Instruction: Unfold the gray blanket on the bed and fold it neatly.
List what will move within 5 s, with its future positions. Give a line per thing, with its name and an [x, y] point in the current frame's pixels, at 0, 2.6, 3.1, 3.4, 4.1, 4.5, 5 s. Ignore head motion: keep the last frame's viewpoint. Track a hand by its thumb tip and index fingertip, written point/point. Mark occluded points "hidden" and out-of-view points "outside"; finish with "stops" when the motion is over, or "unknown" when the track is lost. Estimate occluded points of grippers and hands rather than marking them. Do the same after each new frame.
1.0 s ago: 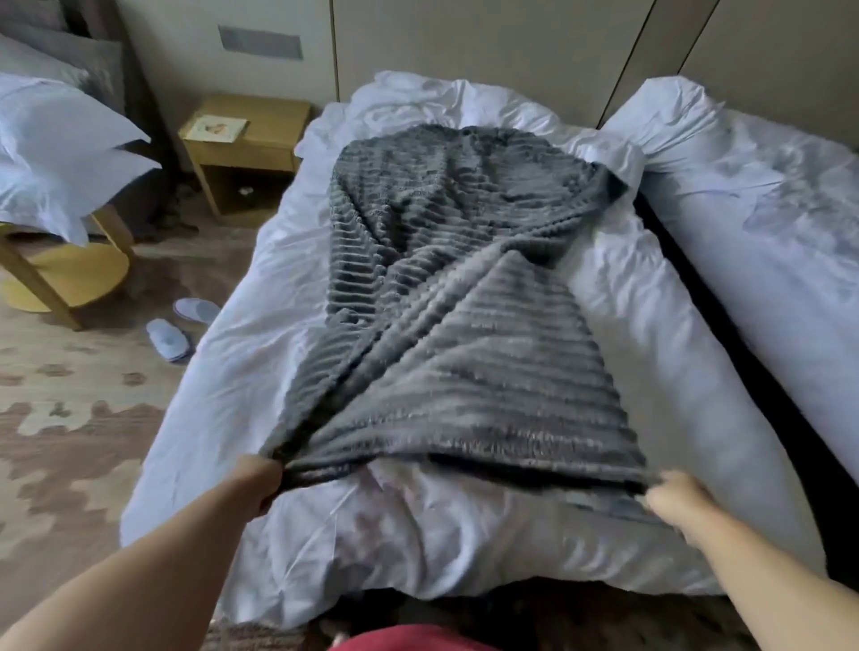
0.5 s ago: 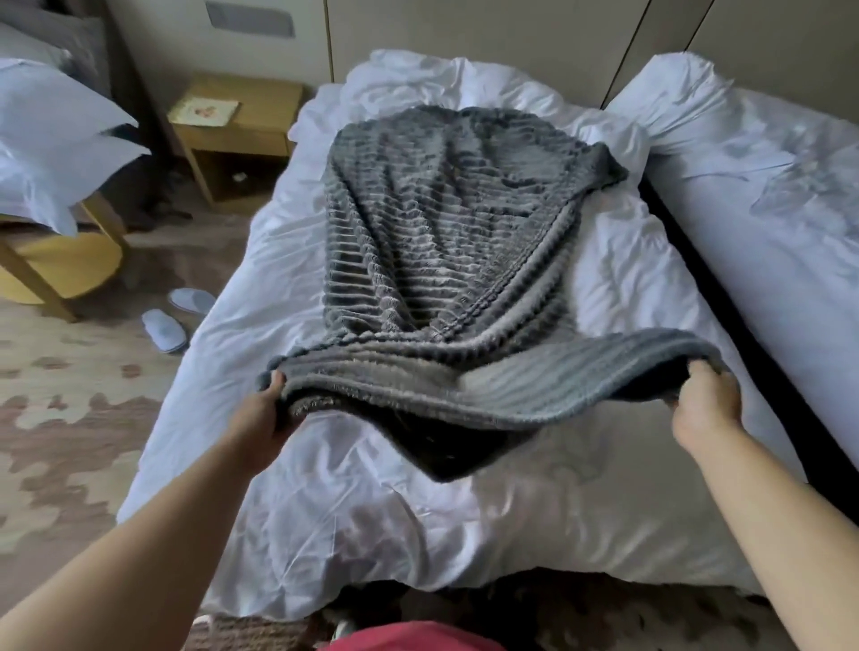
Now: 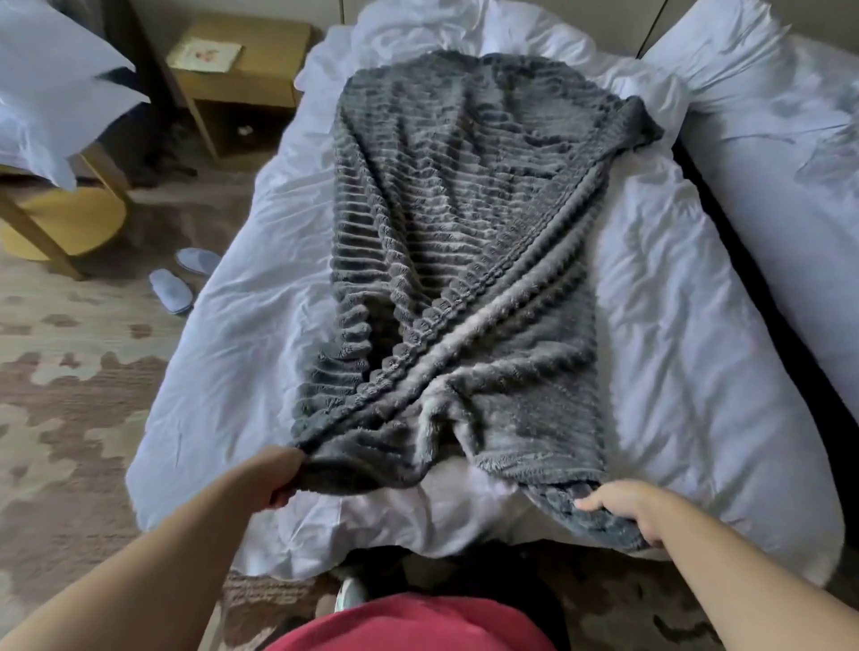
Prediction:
gray ribbed blanket: [470, 275] outside [527, 15] [471, 178] [433, 277] [409, 304] [414, 289]
left hand: [295, 467]/[298, 479] outside [343, 58]/[343, 58] [326, 256]/[322, 260] [271, 444]/[281, 447] [254, 526]/[249, 533] [321, 434]/[309, 424]
right hand: [569, 505]/[603, 502] outside [732, 92]/[713, 94] [657, 299]/[647, 296] [629, 515]/[630, 522] [526, 500]/[532, 504] [406, 327]/[408, 334]

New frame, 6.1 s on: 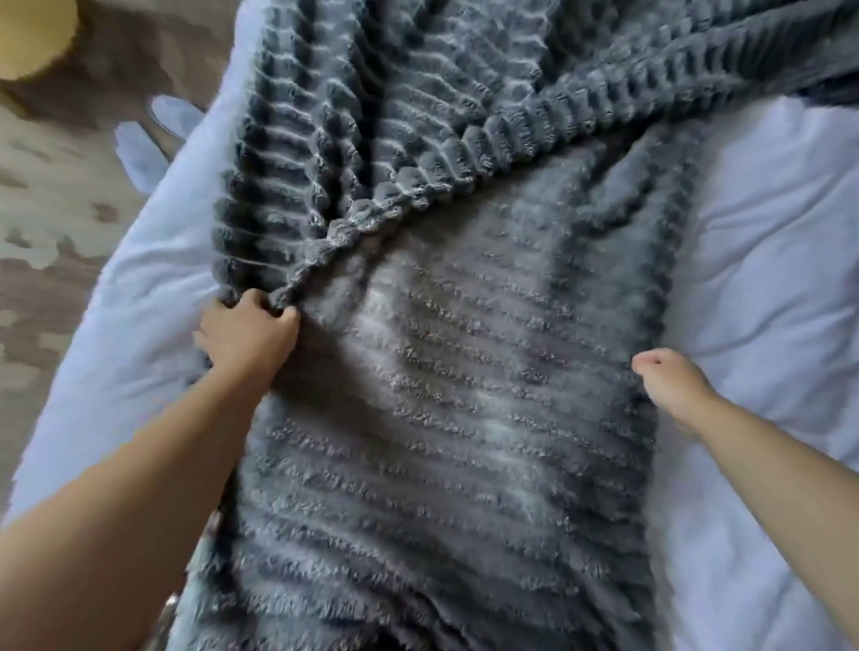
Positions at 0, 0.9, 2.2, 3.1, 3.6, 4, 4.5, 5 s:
gray ribbed blanket: [456, 282] [581, 400] outside [490, 616] [497, 394] [498, 391] [435, 403] [492, 353]
left hand: [289, 306]/[265, 311] [111, 267]/[190, 264] outside outside [309, 604]/[304, 576] [360, 573]/[333, 546] [215, 501]/[211, 494] [348, 329]/[323, 339]
right hand: [632, 364]/[627, 372] outside unknown

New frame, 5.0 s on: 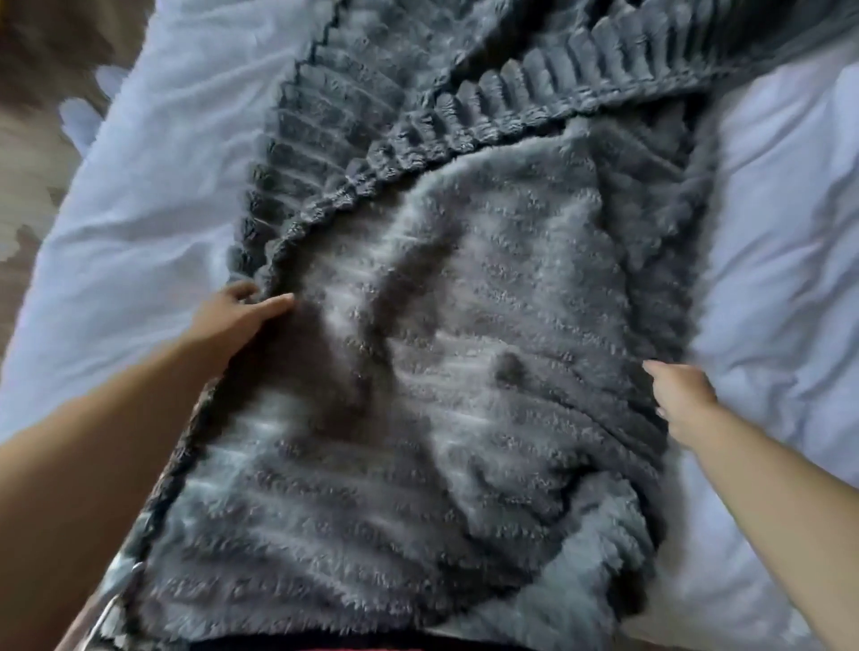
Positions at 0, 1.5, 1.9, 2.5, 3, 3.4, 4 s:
gray ribbed blanket: [450, 309] [807, 646] [632, 522] [531, 442] [517, 373] [505, 346] [475, 332]
right hand: [646, 366]/[647, 375] outside outside [721, 583]/[719, 584] [517, 362]/[512, 364] [489, 328]/[496, 332] [372, 251]/[363, 250]

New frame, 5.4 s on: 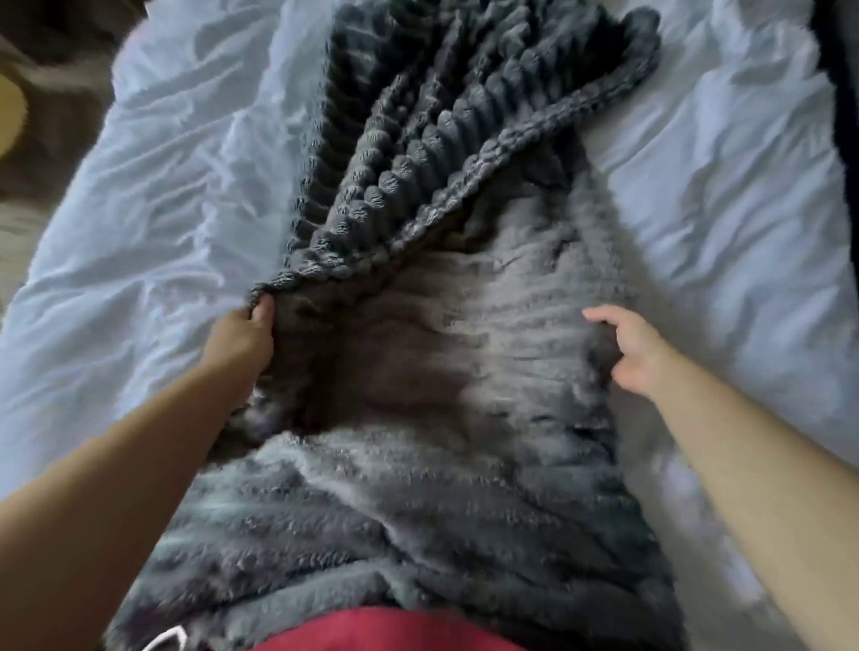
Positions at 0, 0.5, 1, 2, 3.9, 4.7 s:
gray ribbed blanket: [436, 362] [445, 322] [419, 396] [338, 332] [406, 408] [360, 369]
left hand: [265, 293]/[267, 317] [165, 237]/[185, 275] [216, 409]/[219, 422] [217, 349]/[229, 356] [249, 346]/[236, 381] [227, 251]/[237, 246]

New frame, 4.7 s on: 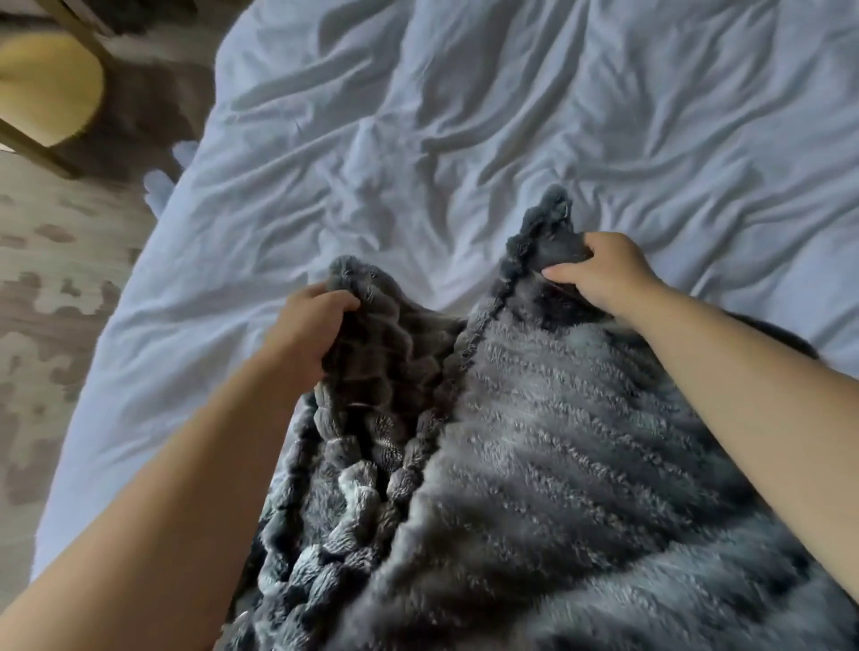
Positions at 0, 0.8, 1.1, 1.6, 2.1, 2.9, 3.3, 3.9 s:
gray ribbed blanket: [517, 477] hidden hidden hidden hidden hidden hidden [650, 471]

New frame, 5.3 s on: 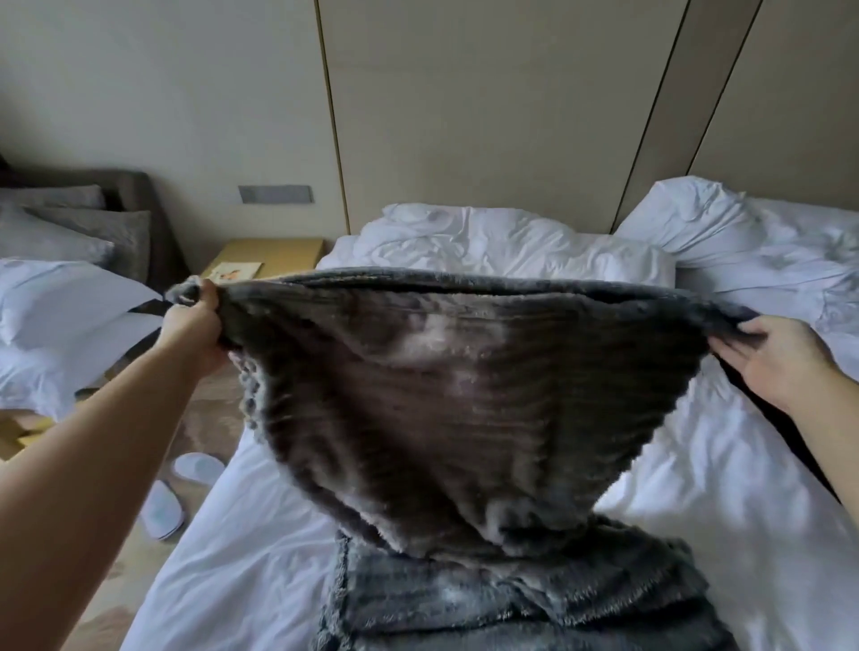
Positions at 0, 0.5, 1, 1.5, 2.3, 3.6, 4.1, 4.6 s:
gray ribbed blanket: [470, 456] [477, 501] [477, 637] [468, 492] [485, 400] [498, 497] [511, 555] [483, 538]
left hand: [207, 275]/[219, 296] [286, 333]/[296, 355] [319, 540]/[296, 554] [392, 430]/[400, 442] [429, 431]/[413, 436] [397, 564]/[363, 556] [392, 602]/[393, 631] [359, 555]/[350, 583]
right hand: [741, 337]/[733, 322] [695, 338]/[683, 332] unknown

